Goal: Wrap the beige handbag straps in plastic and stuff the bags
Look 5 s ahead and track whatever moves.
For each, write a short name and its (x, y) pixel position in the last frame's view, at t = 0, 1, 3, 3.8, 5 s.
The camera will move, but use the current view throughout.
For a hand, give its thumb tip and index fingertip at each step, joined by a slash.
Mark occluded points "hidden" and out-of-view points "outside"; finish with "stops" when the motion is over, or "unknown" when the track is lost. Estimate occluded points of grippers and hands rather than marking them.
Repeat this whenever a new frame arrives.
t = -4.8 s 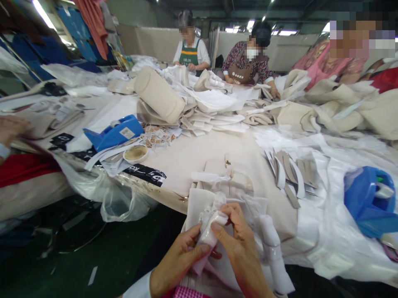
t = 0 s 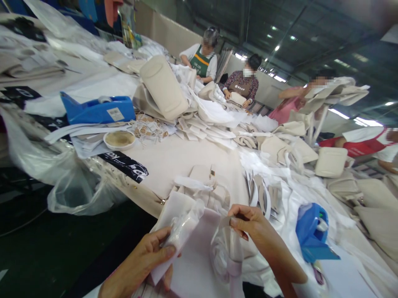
plastic-wrapped handbag strap: (182, 228) (181, 231) (178, 232) (178, 231) (167, 241)
gray and white paper strip: (228, 223) (211, 241) (189, 243) (192, 252) (166, 232)
left hand: (180, 244)/(187, 237) (177, 244)/(180, 232) (175, 246)/(182, 226) (176, 244)/(181, 244) (177, 241)/(182, 242)
right hand: (229, 219)/(231, 223) (226, 244)/(233, 258) (189, 245)/(185, 240) (193, 260)/(185, 244) (181, 231)/(173, 238)

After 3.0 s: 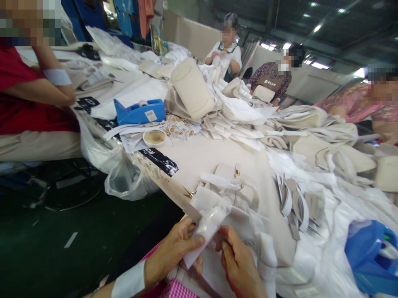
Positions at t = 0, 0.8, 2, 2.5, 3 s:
plastic-wrapped handbag strap: (210, 226) (209, 225) (200, 232) (200, 231) (195, 235)
gray and white paper strip: (219, 238) (223, 247) (198, 224) (197, 219) (195, 228)
left hand: (209, 238)/(212, 221) (210, 236)/(212, 238) (210, 234)/(213, 236) (210, 234)/(209, 242) (210, 226)/(211, 236)
right hand: (219, 240)/(214, 235) (224, 255)/(215, 239) (212, 225)/(206, 231) (207, 221)/(201, 223) (199, 224)/(197, 229)

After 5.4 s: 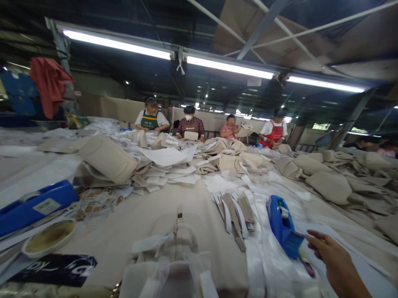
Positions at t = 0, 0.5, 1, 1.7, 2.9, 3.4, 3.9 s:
piece of clear tape: (300, 235) (275, 250) (230, 276) outside outside hidden hidden

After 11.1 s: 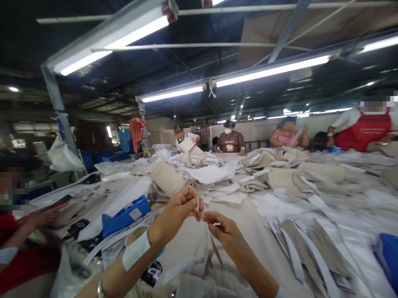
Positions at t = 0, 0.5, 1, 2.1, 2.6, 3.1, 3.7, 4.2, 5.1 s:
brown hang tag with string: (213, 244) (211, 256) (196, 269) (208, 262) (196, 242) (207, 245) (219, 248) hidden hidden
left hand: (201, 199)/(197, 202) (203, 203)/(199, 206) (197, 203)/(193, 206) (192, 210)/(189, 214) (185, 217)/(186, 218) (182, 226)/(182, 227) (215, 244)/(212, 251) (232, 263)/(236, 273) unknown
right hand: (208, 228)/(202, 219) (205, 234)/(205, 238) (201, 244)/(200, 254) (203, 235)/(201, 245) unknown

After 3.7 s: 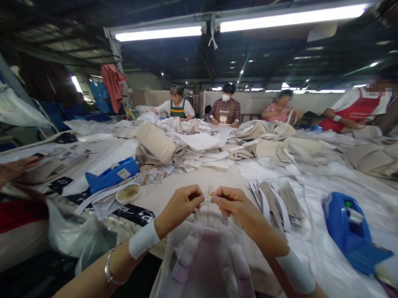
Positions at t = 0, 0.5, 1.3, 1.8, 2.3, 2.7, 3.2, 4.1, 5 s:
brown hang tag with string: (210, 201) hidden hidden hidden (238, 221) (231, 210) (225, 211) (231, 226) (248, 239)
left hand: (206, 198)/(203, 204) (219, 212)/(221, 218) unknown
right hand: (214, 197)/(216, 207) (248, 180)/(247, 187) (224, 208)/(218, 202) (230, 200)/(228, 208) (236, 213)/(234, 210) (237, 207)/(238, 210) (234, 211)/(234, 213) (230, 230)/(227, 220) (253, 231)/(246, 233)

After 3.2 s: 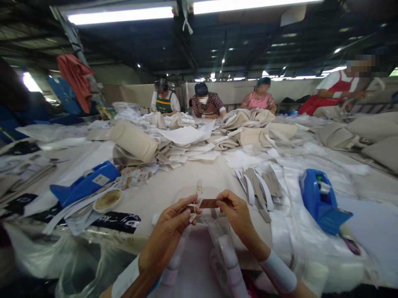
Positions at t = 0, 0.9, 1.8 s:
brown hang tag with string: (209, 204) (216, 218) (233, 227)
left hand: (194, 210)/(199, 197) (198, 218)/(202, 224) (216, 206)/(225, 207)
right hand: (219, 202)/(218, 204) (215, 221)/(212, 212) (236, 219)/(228, 223)

